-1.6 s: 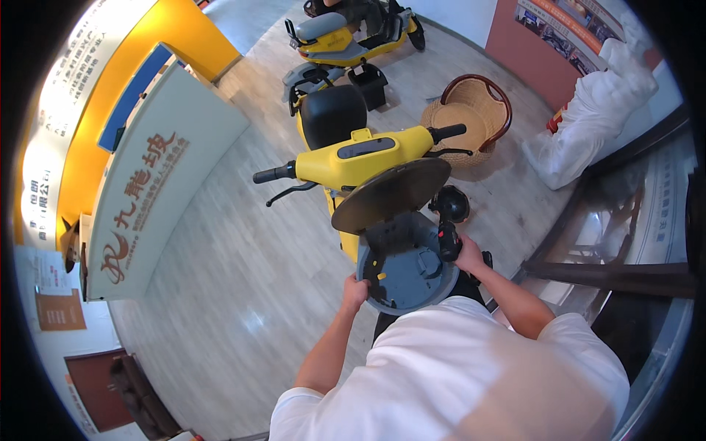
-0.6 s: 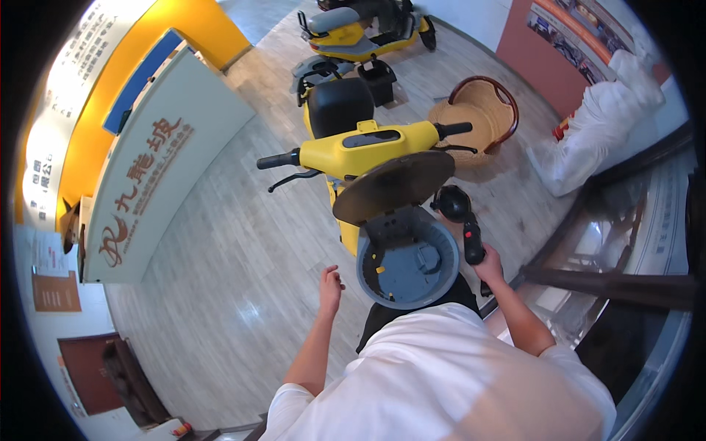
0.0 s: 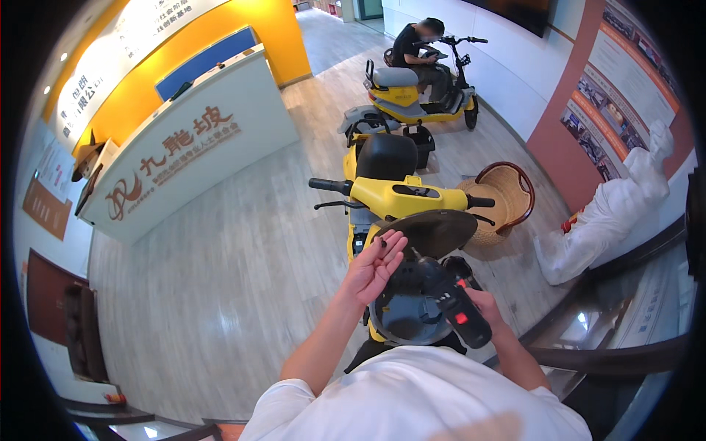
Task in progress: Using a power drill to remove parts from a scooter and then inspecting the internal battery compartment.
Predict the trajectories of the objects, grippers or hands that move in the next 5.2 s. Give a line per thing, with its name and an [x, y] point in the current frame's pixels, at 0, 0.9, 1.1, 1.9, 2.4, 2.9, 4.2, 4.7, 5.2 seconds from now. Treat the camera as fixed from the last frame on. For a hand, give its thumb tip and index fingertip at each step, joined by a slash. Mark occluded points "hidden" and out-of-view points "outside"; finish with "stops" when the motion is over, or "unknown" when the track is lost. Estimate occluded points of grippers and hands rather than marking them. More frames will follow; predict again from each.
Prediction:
black cordless power drill: [458, 308] [447, 307] [444, 308] [436, 327] [419, 323] stops
small dark screw: [382, 241] [398, 249] [397, 249] [408, 298] hidden hidden hidden hidden hidden
left hand: [375, 241]/[391, 233] [390, 245]/[408, 236] [391, 246]/[408, 238] [404, 292]/[413, 295] [398, 291]/[400, 293] stops
right hand: [455, 313]/[452, 296] [445, 317]/[441, 295] [444, 320]/[440, 296] [446, 335]/[442, 322] [436, 326]/[430, 315] stops

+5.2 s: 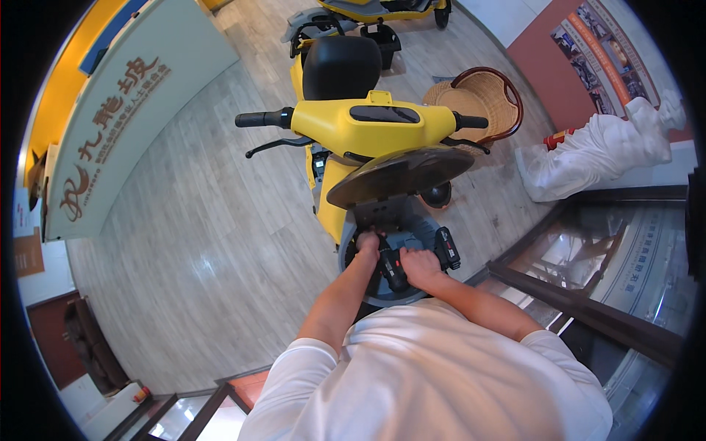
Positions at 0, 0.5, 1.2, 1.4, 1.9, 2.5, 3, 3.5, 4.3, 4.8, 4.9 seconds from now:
left hand: [371, 224]/[377, 226] [375, 221]/[380, 224] [372, 225]/[380, 231] [370, 223]/[378, 228] [368, 227]/[378, 232] [367, 228]/[379, 234] [366, 229]/[379, 235] [370, 225]/[375, 230] [389, 238]/[381, 247] [395, 239]/[380, 247] [395, 239]/[380, 247]
right hand: [412, 269]/[408, 256] [411, 268]/[407, 254] [408, 267]/[405, 254] [407, 267]/[405, 256] [405, 265]/[405, 257] [401, 265]/[403, 258] stops

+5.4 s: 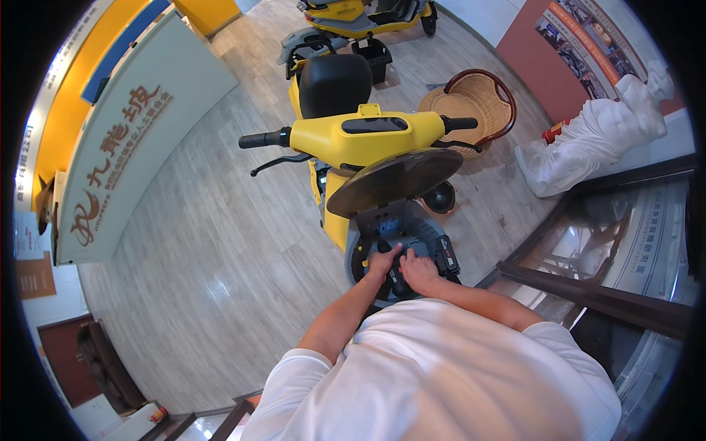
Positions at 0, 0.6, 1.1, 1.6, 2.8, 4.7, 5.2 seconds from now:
black cordless power drill: [397, 276] [397, 275] [397, 274] [396, 273] [425, 262] hidden [433, 246]
left hand: [401, 243]/[390, 253] [402, 243]/[387, 251] [399, 242]/[387, 248] [397, 240]/[388, 247] [395, 234]/[398, 247] [399, 236]/[398, 231] [385, 238]/[387, 235]
right hand: [405, 266]/[408, 262] [407, 266]/[408, 261] [406, 264]/[407, 260] [404, 262]/[406, 259] [443, 263]/[439, 251] [483, 258]/[483, 246] [452, 261]/[443, 244]

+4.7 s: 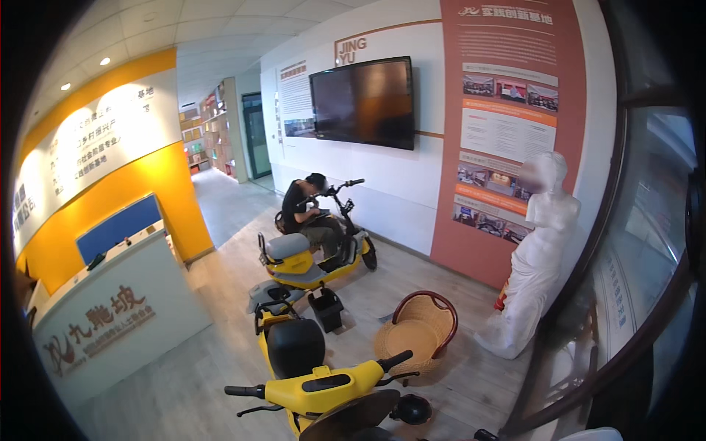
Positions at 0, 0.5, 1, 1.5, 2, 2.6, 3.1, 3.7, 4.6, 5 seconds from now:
small dark screw: hidden hidden [313, 426] [325, 436] [329, 437] [333, 438] outside hidden hidden hidden
left hand: outside outside [307, 431]/[312, 427] [317, 437]/[322, 433] [323, 439]/[327, 435] [326, 439]/[333, 436] outside outside stops
right hand: outside/[452, 435] outside outside outside outside outside outside outside stops

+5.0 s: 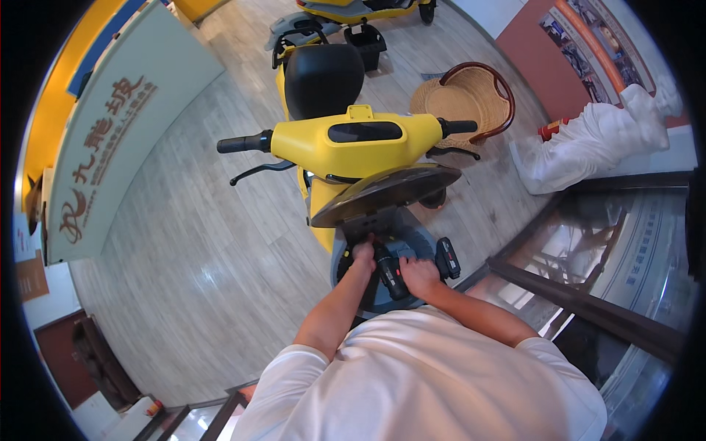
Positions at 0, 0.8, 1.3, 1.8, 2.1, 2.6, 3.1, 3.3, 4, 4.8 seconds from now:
left hand: [372, 231]/[375, 234] [377, 234]/[378, 237] [375, 235]/[374, 236] [375, 238]/[377, 245] [397, 248]/[395, 255] [396, 248]/[394, 255] [395, 249]/[389, 255] stops

